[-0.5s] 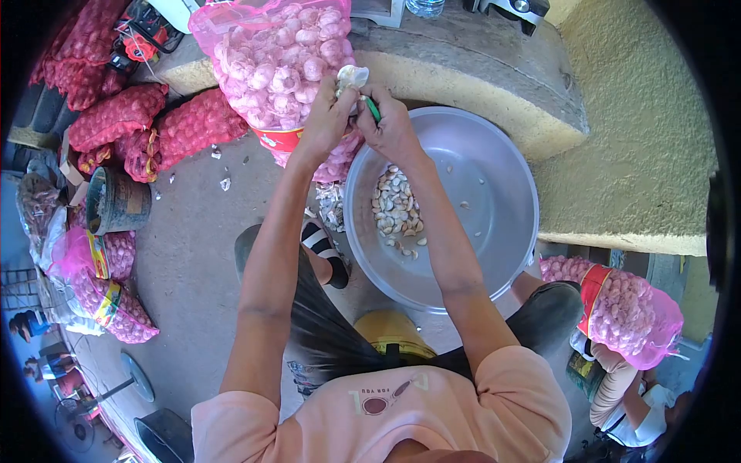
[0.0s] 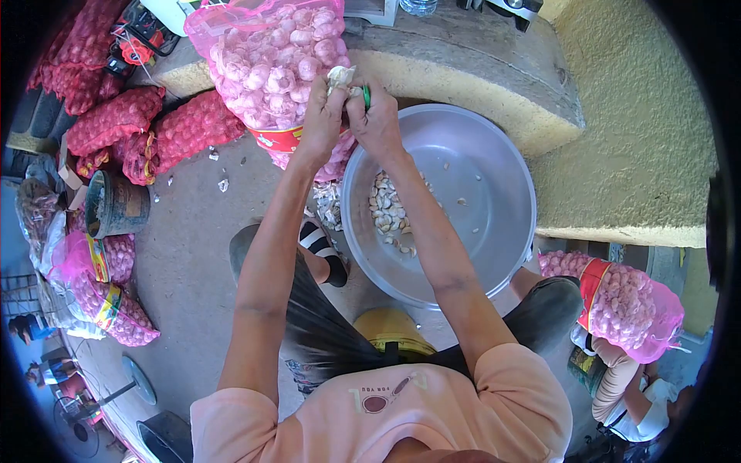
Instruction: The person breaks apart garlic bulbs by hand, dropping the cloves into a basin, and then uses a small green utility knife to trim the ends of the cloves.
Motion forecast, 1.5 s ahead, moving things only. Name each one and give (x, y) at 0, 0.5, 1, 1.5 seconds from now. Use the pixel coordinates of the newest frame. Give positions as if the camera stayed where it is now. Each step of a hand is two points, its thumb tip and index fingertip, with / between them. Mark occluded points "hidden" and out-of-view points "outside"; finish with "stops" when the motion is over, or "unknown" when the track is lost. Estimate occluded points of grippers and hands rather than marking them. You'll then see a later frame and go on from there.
white garlic bulb: (340, 80) (335, 78) (324, 80) (331, 77)
small green utility knife: (367, 98) (377, 106) (383, 105) (367, 91)
left hand: (345, 85)/(351, 87) (340, 79)/(341, 80) (333, 81)/(327, 72) (338, 83)/(333, 79)
right hand: (352, 91)/(356, 85) (359, 81)/(352, 91) (364, 82)/(368, 85) (343, 86)/(345, 78)

